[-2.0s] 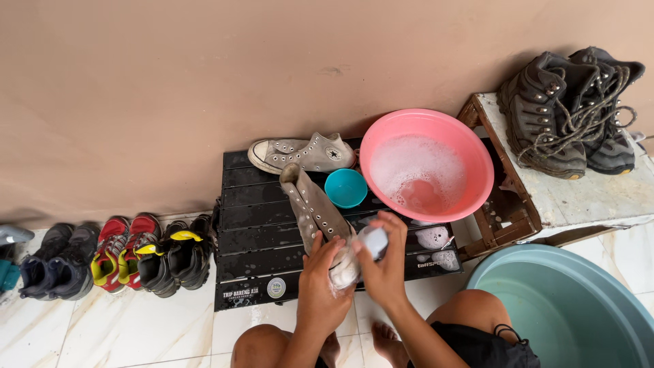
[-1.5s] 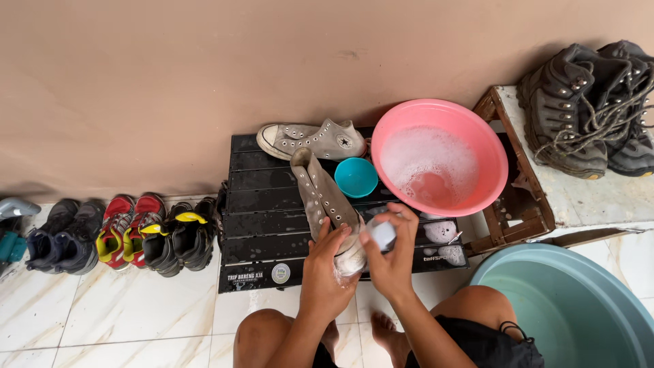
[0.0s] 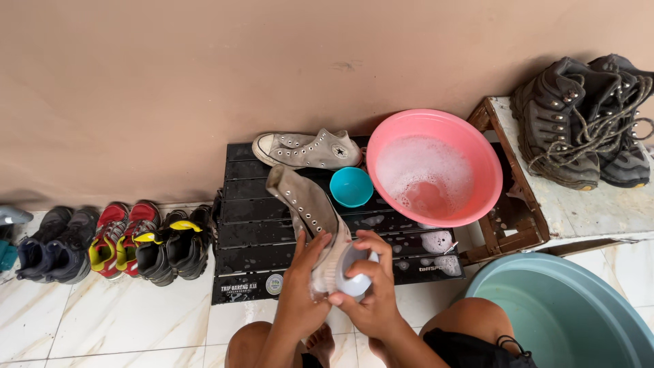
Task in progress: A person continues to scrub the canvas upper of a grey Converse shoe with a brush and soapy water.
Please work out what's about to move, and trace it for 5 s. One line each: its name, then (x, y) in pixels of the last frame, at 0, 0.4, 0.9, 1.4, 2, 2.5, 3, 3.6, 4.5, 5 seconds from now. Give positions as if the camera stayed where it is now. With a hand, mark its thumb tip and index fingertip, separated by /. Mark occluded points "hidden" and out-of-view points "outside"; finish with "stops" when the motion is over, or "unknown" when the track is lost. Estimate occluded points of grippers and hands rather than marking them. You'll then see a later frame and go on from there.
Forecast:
small white scrub brush: (354, 274) (367, 240) (370, 247) (347, 276) (360, 237) (355, 257) (338, 280) (344, 254) (359, 237) (354, 243)
left hand: (345, 284)/(329, 237) (337, 282)/(332, 238) (338, 291)/(334, 248) (342, 296)/(344, 261) (330, 300)/(333, 255) (322, 296)/(324, 251) (329, 286)/(317, 250) (314, 300)/(317, 249) (340, 290)/(329, 252) (332, 291)/(328, 254)
right hand: (334, 293)/(348, 275) (353, 238)/(363, 229) (356, 252)/(366, 234) (331, 290)/(337, 265) (344, 237)/(353, 227) (339, 264)/(343, 248) (315, 298)/(324, 273) (324, 264)/(333, 244) (343, 236)/(350, 227) (344, 245)/(348, 231)

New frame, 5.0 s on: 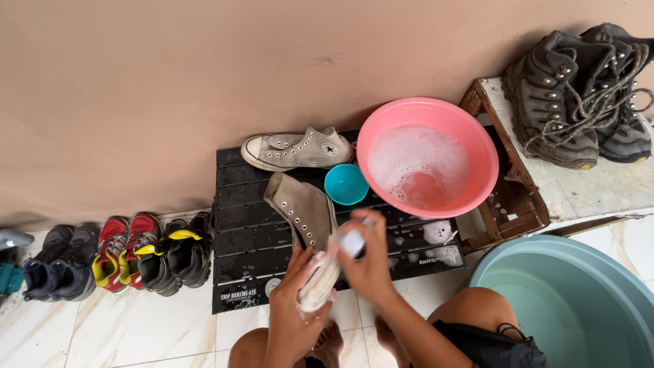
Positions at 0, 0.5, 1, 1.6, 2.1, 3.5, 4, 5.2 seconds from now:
small white scrub brush: (349, 242) (340, 269) (328, 293) (349, 256) (340, 281) (348, 253) (339, 282) (353, 238)
right hand: (340, 245)/(343, 230) (318, 282)/(325, 254) (308, 317)/(312, 294) (334, 263)/(338, 246) (322, 301)/(333, 276) (328, 254)/(340, 242) (323, 296)/(326, 271) (335, 241)/(344, 227)

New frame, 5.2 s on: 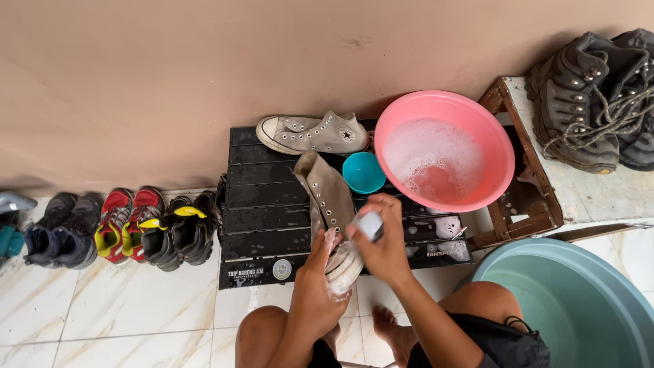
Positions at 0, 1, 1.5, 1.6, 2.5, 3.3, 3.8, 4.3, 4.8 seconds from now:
grey Converse high-top shoe: (331, 215) (327, 230) (351, 234) (358, 245) (373, 230) (363, 233) stops
small white scrub brush: (368, 225) (430, 238) (422, 234) (413, 236) (418, 223) (393, 234) (394, 247) (395, 235) (402, 223)
left hand: (352, 279)/(332, 228) (328, 261)/(318, 224) (355, 275)/(352, 227) (354, 290)/(356, 242) (361, 280)/(372, 240) (345, 294)/(366, 253) (342, 290)/(359, 250) (342, 290)/(357, 244) (346, 284)/(345, 243)
right hand: (349, 227)/(359, 213) (449, 223)/(442, 216) (445, 218)/(441, 211) (431, 218)/(426, 212) (407, 215)/(415, 208) (380, 242)/(385, 217) (377, 266)/(384, 235) (372, 247)/(387, 215) (382, 225)/(399, 210)

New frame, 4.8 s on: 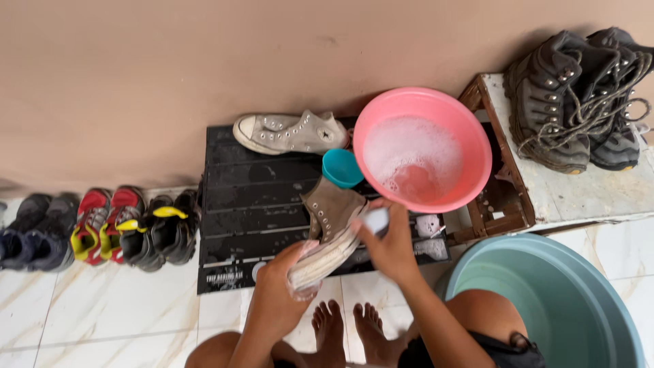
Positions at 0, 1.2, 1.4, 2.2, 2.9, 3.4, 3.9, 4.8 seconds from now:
grey Converse high-top shoe: (331, 230) (331, 231) (326, 234) (333, 236) (342, 239) (341, 239) (342, 235) (338, 235)
small white scrub brush: (374, 220) (358, 253) (367, 233) (365, 241) (382, 222) (383, 226) (370, 247) (381, 231)
left hand: (318, 282)/(317, 242) (313, 289)/(327, 251) (332, 284)/(321, 244) (325, 280)/(322, 244) (330, 284)/(331, 251) (329, 289)/(337, 260) (340, 300)/(339, 265) (333, 285)/(331, 250)
right hand: (355, 222)/(372, 207) (338, 272)/(348, 236) (344, 239)/(360, 217) (346, 248)/(360, 220) (368, 220)/(384, 206) (372, 226)/(386, 208) (355, 255)/(367, 227) (365, 229)/(382, 215)

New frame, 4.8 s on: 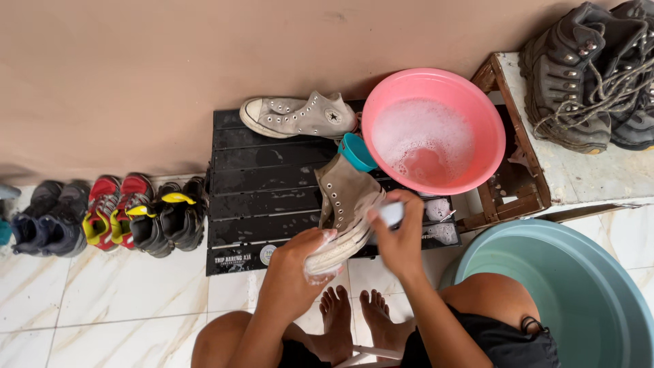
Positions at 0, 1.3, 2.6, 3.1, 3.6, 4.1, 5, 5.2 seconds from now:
grey Converse high-top shoe: (345, 213) (329, 212) (333, 203) (333, 203) (339, 199) (332, 192) (316, 193) (310, 197)
small white scrub brush: (388, 214) (386, 216) (350, 246) (347, 243) (425, 149) (421, 150) (329, 222) (333, 218)
small teal bowl: (357, 151) (357, 151) (352, 151) (276, 170) stops
left hand: (340, 268)/(338, 233) (291, 270)/(301, 235) (340, 149)/(329, 149) (265, 178)/(245, 171) (320, 246)/(315, 221) (325, 248)/(316, 204) (305, 256)/(311, 208) (292, 260)/(309, 213)
right hand: (372, 212)/(390, 198) (369, 219)/(385, 198) (341, 260)/(335, 209) (338, 258)/(333, 206) (406, 155)/(422, 143) (408, 161)/(426, 139) (315, 236)/(317, 212) (317, 229)/(324, 208)

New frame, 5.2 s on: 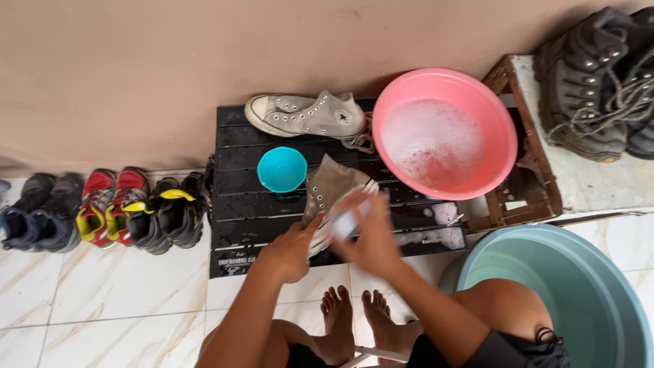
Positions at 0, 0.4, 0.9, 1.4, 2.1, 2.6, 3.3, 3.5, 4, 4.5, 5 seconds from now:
grey Converse high-top shoe: (327, 201) (326, 210) (320, 210) (324, 207) (323, 208) (324, 211) (322, 217) (320, 221) (325, 215) stops
small white scrub brush: (345, 222) (356, 214) (350, 222) (337, 239) (356, 221) (368, 212) (372, 204) (356, 215) (359, 208) (338, 226) (316, 251)
left hand: (301, 263)/(319, 214) (300, 264)/(315, 216) (327, 255)/(321, 207) (326, 255)/(323, 213) (322, 258)/(327, 211) (325, 261)/(326, 211) (303, 261)/(305, 220) (289, 265)/(295, 234) (297, 253)/(301, 223) (303, 251)/(304, 227) (299, 258)/(305, 235)
right hand: (328, 232)/(336, 211) (335, 220)/(347, 204) (332, 229)/(341, 212) (318, 251)/(322, 233) (334, 223)/(356, 206) (352, 216)/(364, 205) (356, 209)/(368, 195) (342, 221)/(349, 207) (348, 210)/(353, 200) (321, 238)/(326, 220) (297, 266)/(303, 249)

